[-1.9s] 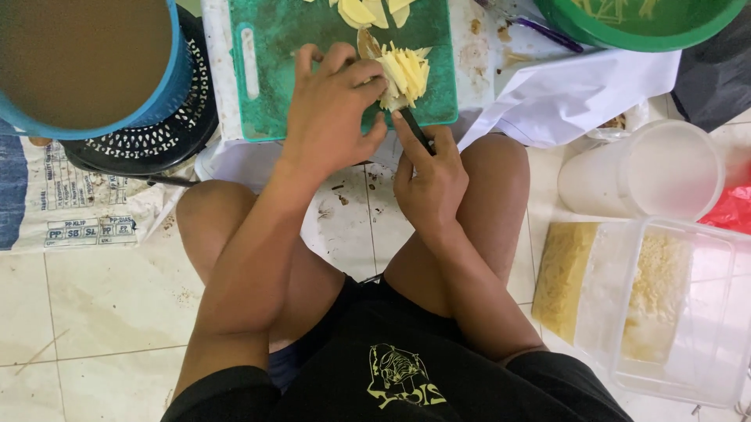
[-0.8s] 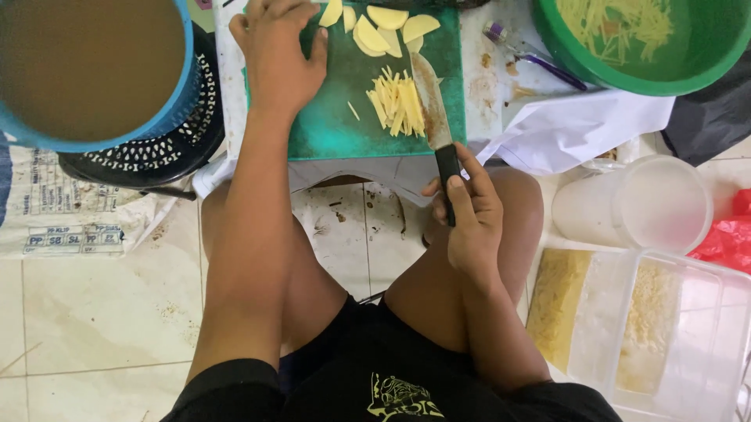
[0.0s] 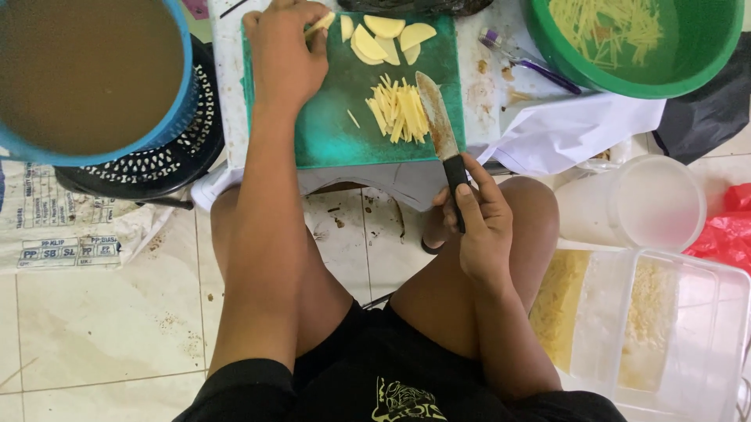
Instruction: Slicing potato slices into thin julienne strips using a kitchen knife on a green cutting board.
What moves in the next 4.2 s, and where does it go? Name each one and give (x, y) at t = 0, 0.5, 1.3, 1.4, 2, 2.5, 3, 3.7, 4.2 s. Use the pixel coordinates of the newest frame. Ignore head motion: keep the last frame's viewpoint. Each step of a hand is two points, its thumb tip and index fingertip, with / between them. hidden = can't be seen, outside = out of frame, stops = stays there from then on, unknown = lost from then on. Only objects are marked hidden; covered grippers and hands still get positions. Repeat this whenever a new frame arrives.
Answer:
black-handled kitchen knife: (446, 145) (428, 141) (388, 147) (369, 157) (380, 146) (390, 145) (407, 142) (343, 147) (332, 142)
half-moon potato slice: (320, 23) (328, 42) (298, 75) (288, 87) (306, 103) (341, 113) (328, 100) (311, 115) (312, 118)
left hand: (321, 39)/(329, 17) (334, 47)/(329, 41) (294, 84)/(310, 65) (287, 96)/(308, 59) (303, 112)/(313, 52) (339, 123)/(354, 58) (326, 110)/(333, 79) (292, 117)/(292, 111) (292, 128)/(304, 125)
right hand: (464, 191)/(463, 157) (444, 184)/(446, 150) (406, 192)/(407, 157) (389, 197)/(387, 164) (394, 191)/(400, 156) (404, 192)/(409, 159) (417, 190)/(425, 155) (359, 190)/(354, 154) (349, 189)/(343, 152)

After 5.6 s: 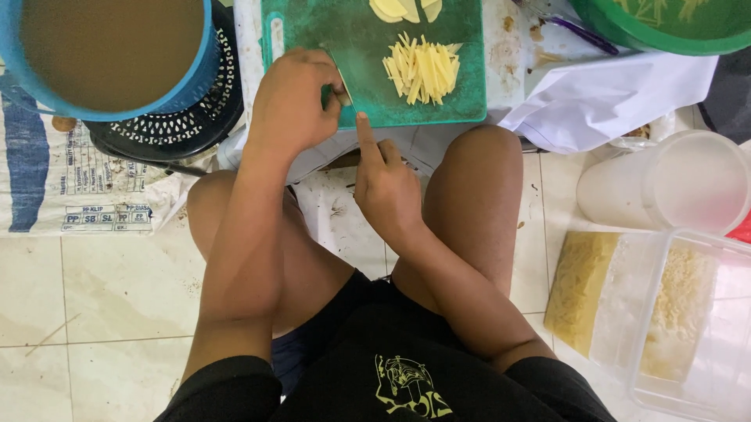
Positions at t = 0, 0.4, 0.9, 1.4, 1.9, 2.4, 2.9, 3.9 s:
right hand: (370, 162)/(366, 118) (373, 171)/(369, 129) (369, 171)/(364, 127) (376, 170)/(373, 126) (369, 176)/(365, 133) (369, 176)/(363, 130) (374, 169)/(373, 124) (378, 171)/(375, 124)

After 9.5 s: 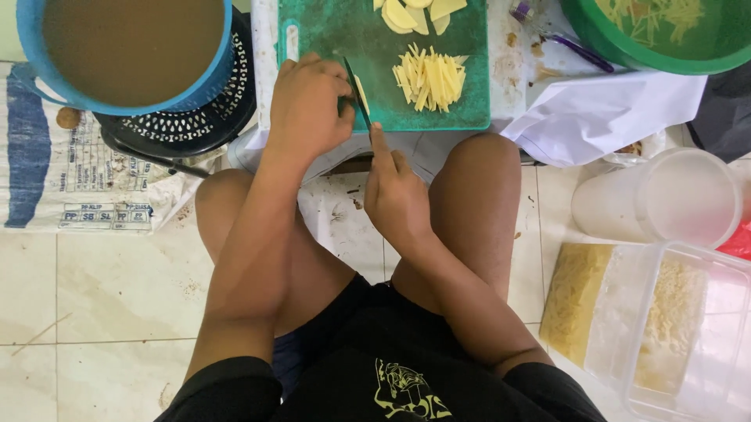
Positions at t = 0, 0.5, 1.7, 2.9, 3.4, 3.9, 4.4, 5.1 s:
black-handled kitchen knife: (367, 120) (398, 118) (425, 108) (440, 117) (454, 123) (449, 127) (417, 138) (387, 113)
half-moon potato slice: (400, 15) (400, 15) (400, 15) (400, 15) (397, 14) (399, 13) (352, 50) (368, 78)
left hand: (340, 105)/(347, 99) (349, 103)/(355, 98) (407, 114)/(410, 85) (375, 28)/outside (402, 26)/outside (393, 20)/outside (349, 60)/(354, 56) (360, 93)/(364, 81)
right hand: (378, 169)/(380, 128) (408, 165)/(409, 127) (428, 156)/(424, 122) (458, 164)/(460, 128) (473, 168)/(473, 134) (468, 173)/(470, 138) (439, 178)/(438, 147) (400, 157)/(391, 115)

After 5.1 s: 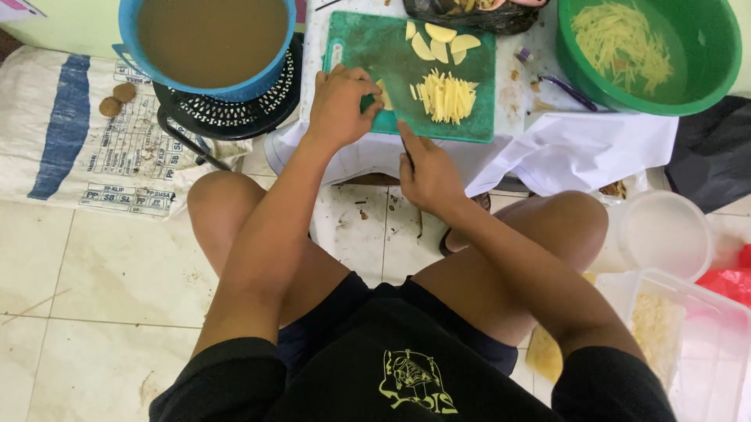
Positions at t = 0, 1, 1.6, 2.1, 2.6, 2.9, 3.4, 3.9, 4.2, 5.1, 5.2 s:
black-handled kitchen knife: (398, 121) (380, 102) (382, 104) (382, 102) (393, 102) (390, 105) (385, 103) (381, 97) (388, 99) (379, 96) (378, 95)
left hand: (375, 106)/(379, 96) (368, 97)/(366, 97) (368, 100)/(367, 96) (371, 95)/(371, 95) (369, 94)/(369, 95) (368, 94)/(370, 94) (367, 93)/(370, 93) (366, 91)/(369, 93) (364, 91)/(366, 93) stops
right hand: (405, 160)/(401, 122) (392, 158)/(388, 111) (393, 160)/(391, 113) (393, 155)/(390, 111) (401, 156)/(402, 110) (400, 158)/(398, 113) (394, 159)/(393, 111) (389, 152)/(388, 104) (396, 157)/(396, 107) (387, 152)/(387, 103) (387, 150)/(387, 101)

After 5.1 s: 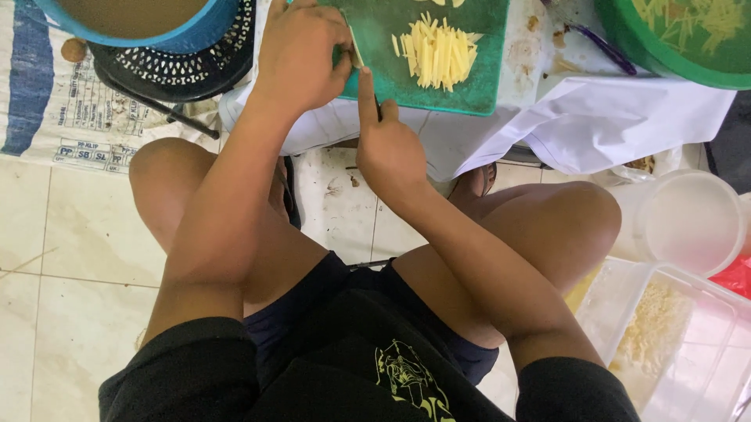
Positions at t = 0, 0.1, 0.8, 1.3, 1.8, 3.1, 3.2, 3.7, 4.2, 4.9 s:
right hand: (373, 133)/(372, 74) (372, 131)/(370, 72) (371, 135)/(373, 80) (369, 132)/(369, 73) (369, 136)/(370, 81) (367, 121)/(367, 58) (367, 126)/(369, 63) (359, 132)/(364, 69) (372, 128)/(376, 65) (361, 130)/(363, 68)

